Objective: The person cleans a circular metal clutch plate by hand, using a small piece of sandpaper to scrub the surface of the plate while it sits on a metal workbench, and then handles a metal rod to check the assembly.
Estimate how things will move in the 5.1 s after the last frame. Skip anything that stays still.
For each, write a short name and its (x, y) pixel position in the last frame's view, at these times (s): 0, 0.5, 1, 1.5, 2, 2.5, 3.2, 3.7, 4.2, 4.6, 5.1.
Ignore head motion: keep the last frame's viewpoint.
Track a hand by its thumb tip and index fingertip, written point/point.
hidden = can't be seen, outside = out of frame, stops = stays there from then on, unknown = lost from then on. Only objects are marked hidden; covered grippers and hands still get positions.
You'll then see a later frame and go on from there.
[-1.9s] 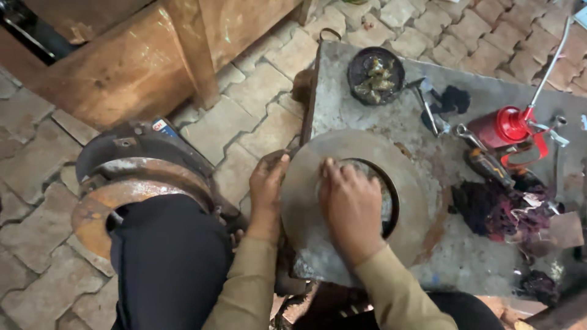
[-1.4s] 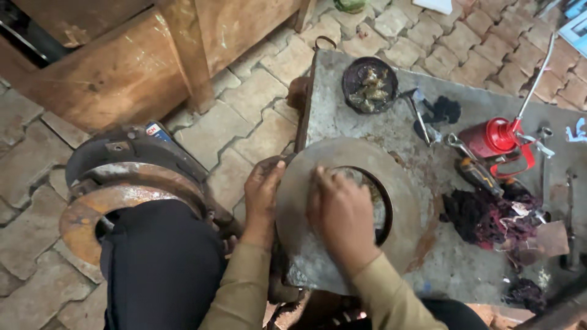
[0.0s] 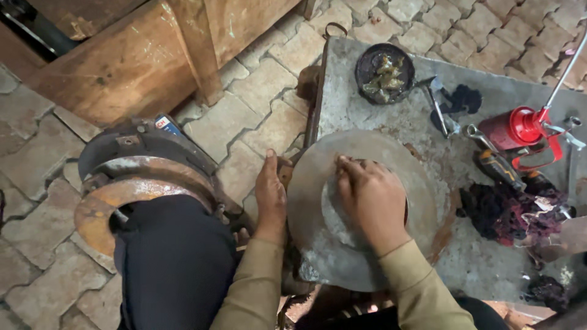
small piece of sandpaper: (340, 163) (327, 185) (321, 173) (346, 151) (307, 169) (330, 146) (312, 164) (308, 165) (330, 147) (305, 165) (338, 137)
left hand: (268, 165)/(282, 157) (267, 153)/(285, 166) (266, 154)/(285, 168) (264, 156)/(287, 166) (268, 152)/(289, 163) (266, 153)/(291, 162) (268, 152)/(293, 161) (266, 154)/(289, 161) (266, 156)/(287, 165) (266, 152)/(288, 161) (272, 161)/(288, 167)
right hand: (340, 173)/(340, 160) (326, 199)/(322, 182) (319, 192)/(310, 173) (337, 166)/(335, 147) (307, 188)/(300, 165) (323, 165)/(317, 143) (310, 183)/(306, 165) (307, 188)/(292, 167) (326, 168)/(315, 147) (301, 189)/(292, 172) (325, 179)/(318, 156)

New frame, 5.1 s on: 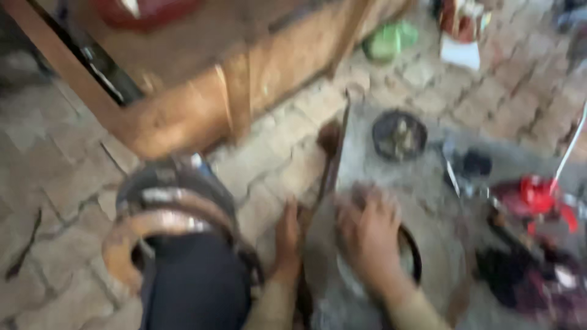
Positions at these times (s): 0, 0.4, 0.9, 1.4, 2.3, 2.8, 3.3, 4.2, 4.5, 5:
small piece of sandpaper: (353, 197) (329, 228) (359, 204) (334, 245) (345, 234) (344, 241) (381, 208) (367, 206) (348, 216) (360, 206)
right hand: (340, 234)/(334, 212) (327, 250)/(321, 230) (347, 225)/(345, 208) (337, 259)/(332, 234) (342, 243)/(338, 223) (335, 252)/(334, 230) (363, 229)/(364, 208) (347, 227)/(357, 203) (332, 232)/(339, 203) (346, 232)/(339, 205)

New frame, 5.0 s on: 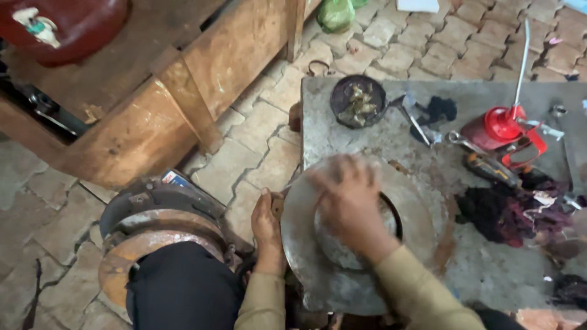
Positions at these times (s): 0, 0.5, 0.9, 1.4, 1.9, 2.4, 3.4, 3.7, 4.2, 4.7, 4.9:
small piece of sandpaper: (328, 171) (325, 165) (301, 188) (299, 190) (297, 189) (325, 165) (296, 205) (290, 196) (319, 173) (331, 173) (314, 188)
right hand: (320, 201)/(307, 175) (318, 195)/(303, 176) (314, 203)/(298, 187) (304, 210)/(291, 190) (304, 215)/(289, 194) (317, 195)/(304, 172) (313, 220)/(293, 197) (303, 217)/(291, 194) (325, 198)/(310, 173) (320, 203)/(314, 177) (319, 208)/(308, 187)

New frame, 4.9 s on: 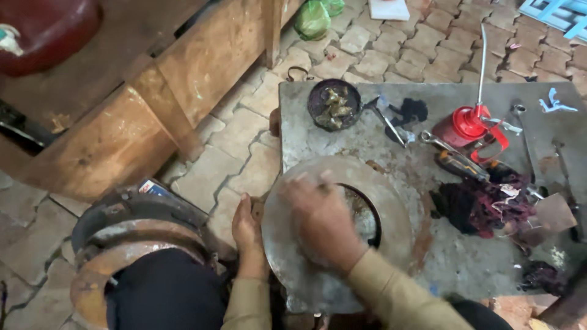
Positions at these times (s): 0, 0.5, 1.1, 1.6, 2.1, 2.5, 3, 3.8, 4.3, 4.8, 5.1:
small piece of sandpaper: (293, 191) (321, 174) (302, 230) (282, 209) (348, 172) hidden hidden hidden hidden hidden hidden
right hand: (300, 210)/(288, 190) (319, 201)/(313, 180) (302, 256)/(300, 227) (280, 235)/(275, 214) (341, 186)/(344, 171) (272, 224)/(278, 188) (309, 195)/(339, 159) (250, 271)/(269, 211) (304, 328)/(329, 273) (359, 233)/(390, 204) (352, 213)/(385, 186)

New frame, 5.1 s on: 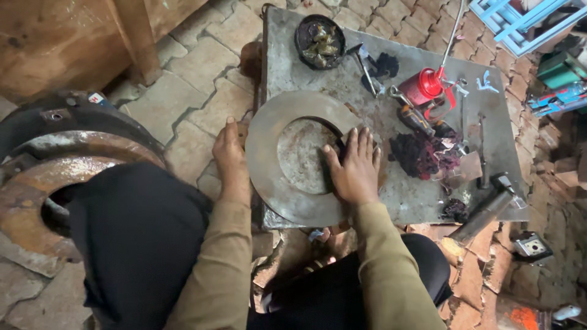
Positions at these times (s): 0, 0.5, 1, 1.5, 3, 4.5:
left hand: (230, 122)/(245, 127) (229, 123)/(245, 128) (236, 129)/(243, 129) (228, 127)/(242, 129) (239, 134)/(245, 128) (242, 130)/(253, 130)
right hand: (327, 151)/(358, 130) (264, 123)/(297, 93) (257, 211)/(266, 164) (298, 129)/(316, 101) (272, 248)/(273, 202) (265, 183)/(281, 164)

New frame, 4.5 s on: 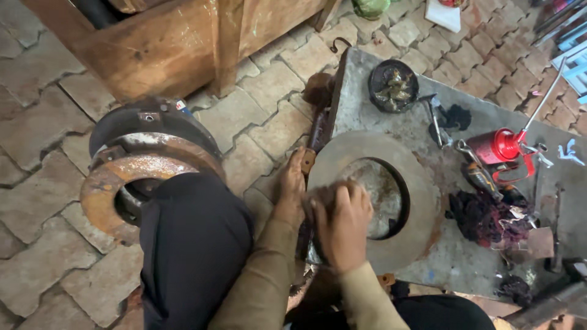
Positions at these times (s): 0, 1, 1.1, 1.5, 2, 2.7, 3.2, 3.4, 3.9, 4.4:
small piece of sandpaper: (324, 195) (326, 166) (332, 156) (333, 176) (336, 204) (336, 195) (334, 214) (336, 173) (335, 209) (338, 206)
right hand: (317, 203)/(335, 188) (318, 172)/(336, 163) (322, 162)/(340, 154) (324, 181)/(342, 170) (325, 207)/(346, 199) (326, 197)/(345, 188) (328, 217)/(345, 209) (325, 175)/(343, 168) (327, 214)/(348, 197) (329, 213)/(342, 199)

